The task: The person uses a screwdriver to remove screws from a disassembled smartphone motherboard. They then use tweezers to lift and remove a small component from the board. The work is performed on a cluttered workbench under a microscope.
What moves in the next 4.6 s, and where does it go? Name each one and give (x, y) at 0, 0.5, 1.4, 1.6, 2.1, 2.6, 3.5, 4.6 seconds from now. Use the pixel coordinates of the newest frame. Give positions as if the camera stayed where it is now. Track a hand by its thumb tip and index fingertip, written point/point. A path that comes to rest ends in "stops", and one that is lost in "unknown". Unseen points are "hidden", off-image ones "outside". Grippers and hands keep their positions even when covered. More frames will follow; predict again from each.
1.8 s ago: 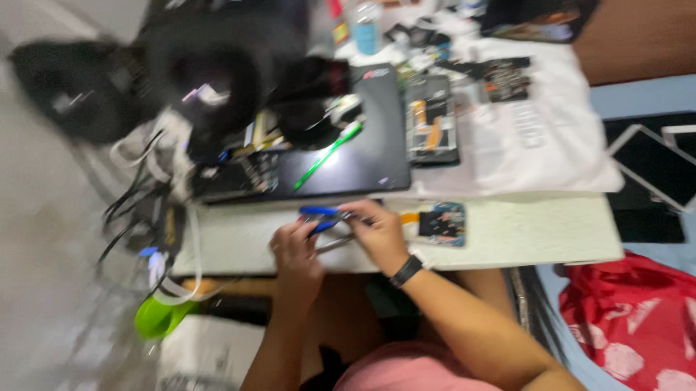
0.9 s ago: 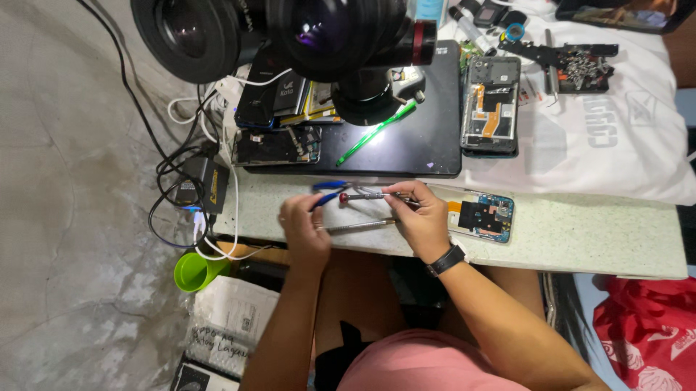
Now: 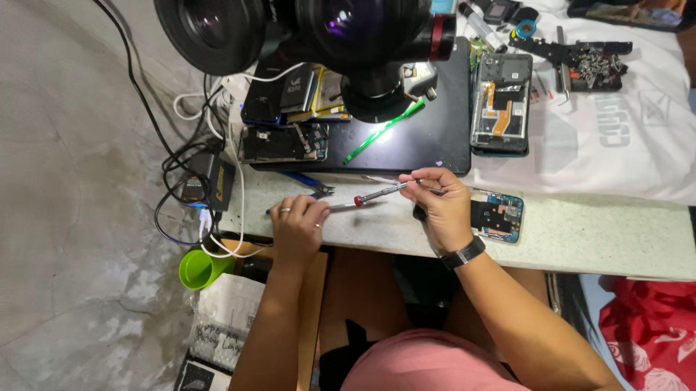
red-capped precision screwdriver: (385, 192) (394, 189) (377, 195) (354, 203) (350, 203) (378, 217) (434, 199) (432, 197)
metal tweezers: (402, 184) (416, 187) (404, 176) (359, 200) (363, 203) (352, 201) stops
left hand: (328, 210)/(326, 205) (390, 194)/(388, 180) (381, 188)/(376, 183) (349, 204)/(349, 198) (348, 209)/(344, 201) (388, 221)/(379, 209) (436, 204)/(430, 195) (436, 201)/(429, 190)
right hand: (411, 182)/(414, 172) (406, 186)/(410, 174) (424, 180)/(423, 162) (441, 200)/(441, 185) (456, 234)/(453, 223) (453, 238)/(449, 225) (462, 191)/(460, 184) (459, 192)/(449, 187)

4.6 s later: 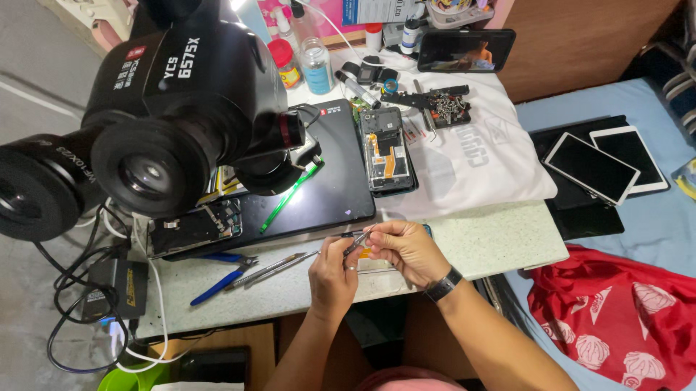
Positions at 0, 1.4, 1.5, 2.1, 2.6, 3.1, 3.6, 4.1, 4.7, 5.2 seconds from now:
red-capped precision screwdriver: (355, 244) (366, 252) (370, 254) (371, 247) (377, 255) (365, 249) (357, 248) stops
left hand: (359, 248)/(350, 240) (372, 251)/(366, 235) (372, 253)/(370, 239) (366, 250)/(368, 236) (367, 252)/(371, 243) (373, 245)/(369, 237) (372, 244)/(365, 238) (371, 242)/(364, 238) (367, 241)/(362, 241) (369, 237)/(361, 239)
right hand: (377, 233)/(368, 230) (386, 238)/(381, 235) (384, 237)/(380, 234) (384, 241)/(381, 236) (386, 242)/(383, 239) (382, 237)/(379, 231) (378, 237)/(375, 230) (382, 237)/(373, 233) (373, 232)/(367, 230) (458, 103)/(454, 97)

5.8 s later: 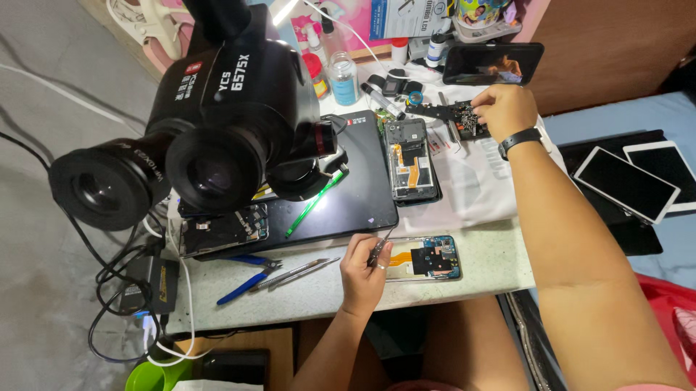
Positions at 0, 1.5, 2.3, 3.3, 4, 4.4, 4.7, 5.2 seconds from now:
red-capped precision screwdriver: (377, 250) (377, 252) (376, 248) (357, 253) (374, 255) (375, 260) (382, 265) (401, 274)
left hand: (390, 244)/(382, 243) (391, 249)/(385, 243) (386, 246)/(383, 245) (373, 246)/(371, 248) (383, 247)/(376, 252) (388, 249)/(383, 249) (396, 265)/(390, 259) (399, 286)/(402, 270)
right hand: (479, 108)/(474, 103) (394, 246)/(391, 241) (396, 247)/(391, 241) (380, 245)/(382, 241) (481, 109)/(480, 108) (418, 226)/(413, 220) (409, 262)/(404, 255) (418, 266)/(422, 252)

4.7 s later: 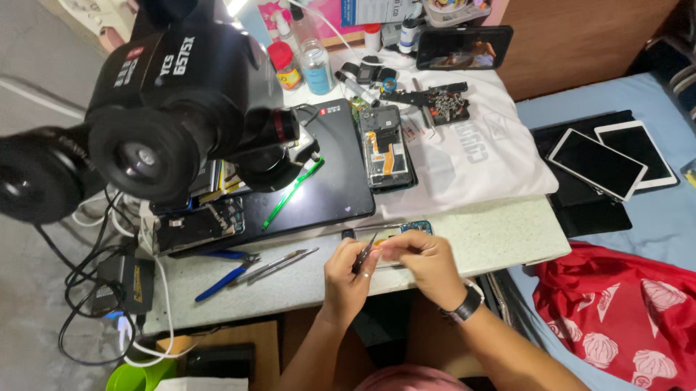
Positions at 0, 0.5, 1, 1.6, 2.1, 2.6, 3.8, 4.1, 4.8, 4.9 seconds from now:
red-capped precision screwdriver: (364, 253) (383, 261) (383, 262) (384, 257) (390, 249) (392, 260) (331, 261) (314, 254) (352, 251) (355, 251)
opened smartphone with blue motherboard: (388, 245) (388, 245) (388, 245) (388, 245) (388, 245) (388, 245) (388, 245) (397, 245) (390, 245) (374, 252)
left hand: (378, 252)/(372, 247) (381, 273)/(383, 257) (385, 272)/(384, 255) (386, 265)/(388, 250) (383, 256)/(389, 252) (385, 261)/(392, 260) (332, 268)/(324, 260) (309, 262)/(278, 248) (342, 256)/(328, 248) (345, 254)/(334, 245)
right hand: (392, 250)/(386, 242) (400, 253)/(403, 239) (397, 254)/(402, 239) (405, 247)/(408, 234) (409, 238)/(409, 226) (421, 244)/(409, 227) (419, 240)/(419, 227) (414, 265)/(412, 244) (419, 264)/(422, 227) (405, 269)/(408, 227)

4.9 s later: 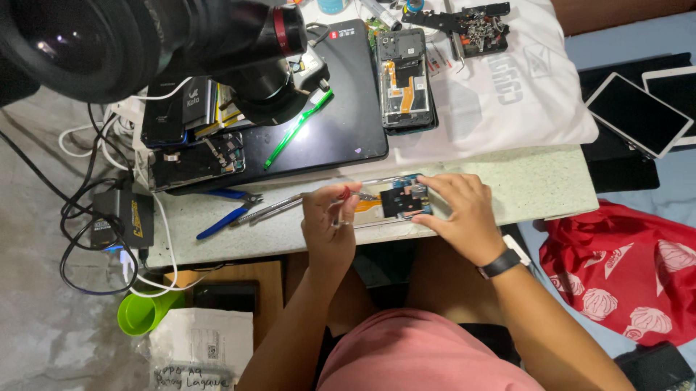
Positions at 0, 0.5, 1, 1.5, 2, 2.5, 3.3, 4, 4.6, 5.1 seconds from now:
red-capped precision screwdriver: (364, 197) (374, 187) (367, 188) (383, 181) (385, 176) (396, 173) (410, 169) hidden hidden hidden
opened smartphone with blue motherboard: (384, 200) (380, 201) (386, 188) (388, 188) (389, 185) (389, 186) (389, 189) (388, 193) stops
left hand: (353, 199)/(341, 189) (367, 189)/(354, 179) (359, 197)/(341, 189) (376, 190)/(360, 189) (377, 180)/(362, 179) (390, 179)/(376, 176) (408, 176)/(413, 164) (417, 159)/(420, 147) (420, 161)/(423, 148) (422, 161)/(426, 145)
right hand: (415, 220)/(424, 175) (410, 226)/(422, 177) (417, 213)/(435, 163) (416, 212)/(435, 164) (416, 212)/(433, 163) (415, 211)/(433, 163) (414, 215)/(429, 164) (419, 219)/(423, 175) stops

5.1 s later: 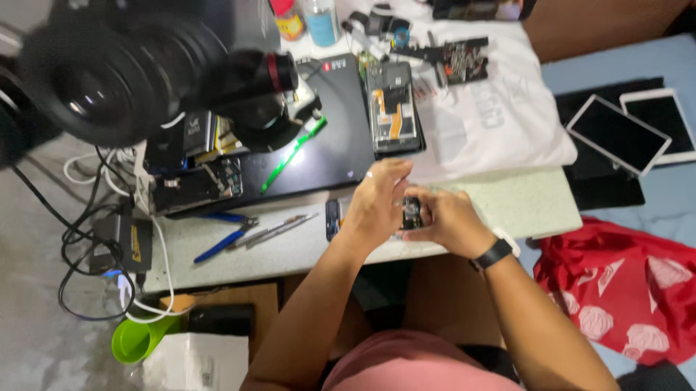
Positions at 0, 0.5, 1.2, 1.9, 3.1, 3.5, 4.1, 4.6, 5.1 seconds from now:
red-capped precision screwdriver: hidden hidden hidden (401, 183) (397, 182) (393, 182) (391, 190) (343, 207) (341, 205)
left hand: (405, 181)/(406, 166) (405, 181)/(404, 167) (410, 186)/(410, 171) (404, 188)/(399, 171) (398, 185)/(392, 170) (394, 183)/(380, 168) (391, 190)/(370, 174) (343, 210)/(316, 203) (337, 208)/(311, 201)
right hand: (405, 238)/(403, 195) (408, 239)/(408, 197) (407, 240)/(410, 199) (405, 240)/(405, 198) (404, 240)/(404, 197) (406, 230)/(405, 193) (412, 210)/(414, 207) (461, 119)/(463, 119) (463, 125)/(463, 128)

